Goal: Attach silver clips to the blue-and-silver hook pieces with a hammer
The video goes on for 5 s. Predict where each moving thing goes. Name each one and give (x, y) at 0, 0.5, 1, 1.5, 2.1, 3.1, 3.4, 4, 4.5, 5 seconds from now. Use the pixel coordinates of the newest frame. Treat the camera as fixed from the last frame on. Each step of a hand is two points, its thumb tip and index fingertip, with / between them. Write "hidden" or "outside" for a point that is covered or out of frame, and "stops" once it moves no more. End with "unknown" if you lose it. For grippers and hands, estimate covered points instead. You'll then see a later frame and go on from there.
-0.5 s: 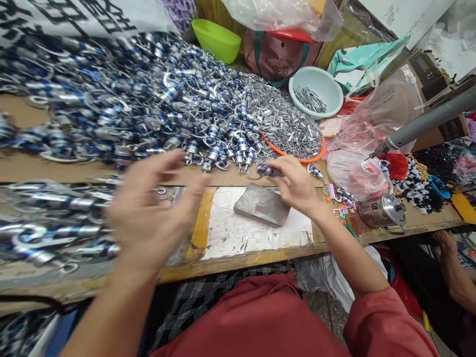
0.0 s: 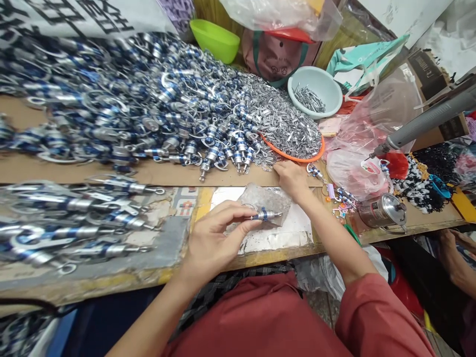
blue-and-silver hook piece: (263, 215) (261, 212) (255, 214) (258, 220) (261, 225) (266, 227) (263, 227) stops
left hand: (255, 218)/(257, 215) (256, 216)/(256, 216) (253, 219)/(251, 216) (248, 217)/(253, 215) (250, 222)/(259, 223) (267, 225)/(249, 209) (265, 225)/(244, 212) (263, 227)/(238, 217) (262, 229)/(237, 220) (261, 229)/(236, 220)
right hand: (281, 171)/(273, 172) (267, 197)/(262, 197) (264, 216)/(259, 219) (267, 232)/(257, 233) (276, 237)/(263, 238) (285, 223)/(287, 196) (279, 222)/(282, 198) (279, 191)/(274, 193) (278, 214)/(270, 217) (250, 218)/(245, 216)

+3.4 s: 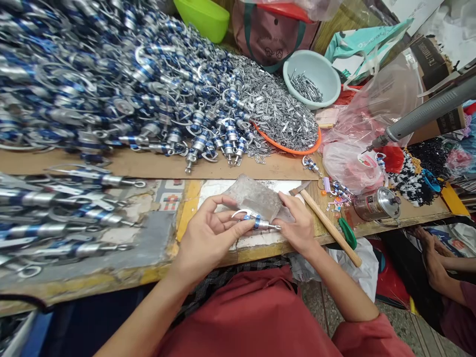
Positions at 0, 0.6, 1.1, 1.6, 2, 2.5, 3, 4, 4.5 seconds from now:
wooden-handled hammer: (327, 223) (327, 223) (327, 223) (327, 223) (319, 212) (301, 231) (327, 212) (329, 220) (331, 227)
left hand: (259, 220)/(236, 206) (256, 222)/(230, 211) (255, 224)/(229, 215) (254, 225)/(228, 215) (256, 224)/(228, 214) (255, 225)/(224, 217) (254, 224)/(240, 209) (249, 218)/(249, 217) (257, 223)/(257, 212)
right hand: (274, 217)/(277, 192) (274, 185)/(269, 187) (273, 208)/(264, 212) (242, 212)/(237, 210) (313, 210)/(315, 202) (307, 232)/(283, 215) (319, 212)/(317, 198) (290, 194)/(278, 194) (271, 215)/(262, 214)

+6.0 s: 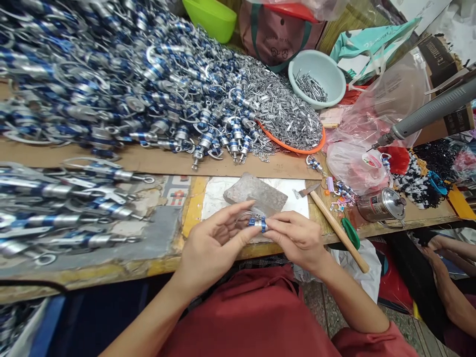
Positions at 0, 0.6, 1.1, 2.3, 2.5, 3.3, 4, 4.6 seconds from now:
wooden-handled hammer: (334, 225) (334, 225) (334, 225) (334, 225) (330, 219) (316, 219) (311, 217) (311, 219)
left hand: (261, 228)/(252, 203) (259, 221)/(244, 193) (260, 221)/(247, 195) (261, 220)/(246, 194) (261, 220)/(246, 193) (262, 220)/(244, 191) (257, 218)/(258, 217) (257, 221)/(260, 208)
right hand: (273, 229)/(266, 224) (297, 195)/(289, 190) (293, 201)/(287, 197) (316, 201)/(319, 189) (318, 210)/(320, 204) (304, 217)/(299, 195) (294, 190)/(292, 187) (257, 219)/(256, 224)

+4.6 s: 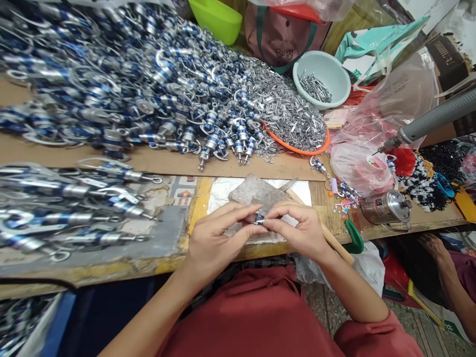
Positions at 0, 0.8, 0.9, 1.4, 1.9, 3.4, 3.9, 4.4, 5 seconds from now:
wooden-handled hammer: (319, 224) (319, 224) (319, 224) hidden hidden (309, 226) (324, 210) hidden hidden
blue-and-silver hook piece: (259, 217) (264, 224) (263, 227) (260, 223) (259, 220) (262, 220) hidden hidden hidden
left hand: (260, 222)/(264, 209) (264, 222)/(265, 226) (266, 227)/(263, 222) (268, 225)/(244, 186) stops
right hand: (261, 221)/(260, 225) (280, 229)/(264, 232) (277, 230)/(265, 231) (272, 159)/(263, 160) (271, 197)/(264, 202) (318, 241)/(303, 223) (320, 204)/(319, 196) (278, 164)/(272, 165) (283, 164)/(275, 162)

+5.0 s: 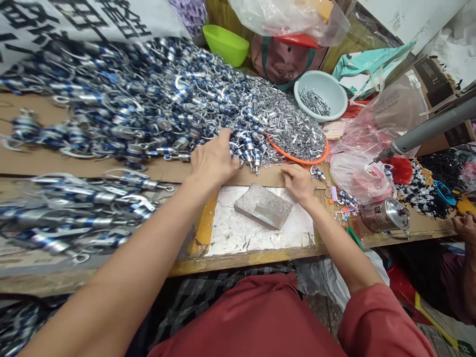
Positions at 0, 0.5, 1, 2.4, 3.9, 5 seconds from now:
wooden-handled hammer: hidden (330, 228) (330, 228) (330, 228) (330, 228) (313, 238)
blue-and-silver hook piece: hidden (253, 194) (257, 212) (268, 231) stops
left hand: (237, 159)/(231, 137) (265, 192)/(253, 170) (267, 214)/(262, 204) (271, 227)/(266, 214) (267, 229)/(246, 196) (268, 228)/(246, 196)
right hand: (285, 173)/(277, 172) (279, 188)/(275, 185) (270, 212)/(263, 215) (274, 239)/(268, 232) (274, 222)/(260, 225) (315, 245)/(295, 226)

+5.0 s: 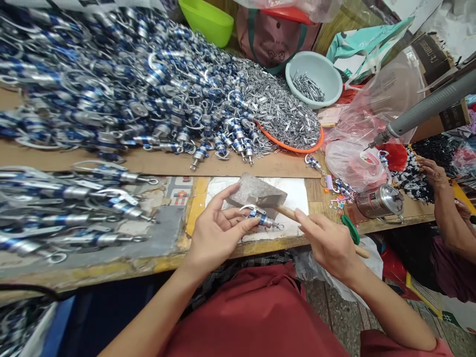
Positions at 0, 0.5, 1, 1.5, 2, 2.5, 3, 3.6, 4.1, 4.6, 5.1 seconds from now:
wooden-handled hammer: (309, 224) (323, 208) (326, 215) stops
blue-and-silver hook piece: (262, 219) (259, 217) (261, 213) (262, 212) (260, 210) (257, 208) (257, 211) (260, 215) (259, 220) (259, 217) (252, 214)
left hand: (262, 217)/(238, 185) (255, 216)/(253, 217) (253, 212)/(254, 213) (252, 210)/(255, 211) (253, 210)/(254, 211) (256, 213)/(254, 210) (255, 212)/(260, 210) (257, 212)/(256, 213) (259, 217)/(250, 196) (256, 217)/(242, 192) (257, 217)/(244, 190)
right hand: (311, 232)/(290, 213) (313, 197)/(309, 192) (292, 141)/(289, 142) (302, 136)/(299, 140) (292, 186)/(289, 191) (267, 203)/(265, 205) (261, 216)/(259, 210) (273, 221)/(257, 217) (273, 157)/(263, 158) (277, 169)/(272, 169) (257, 203)/(245, 195)

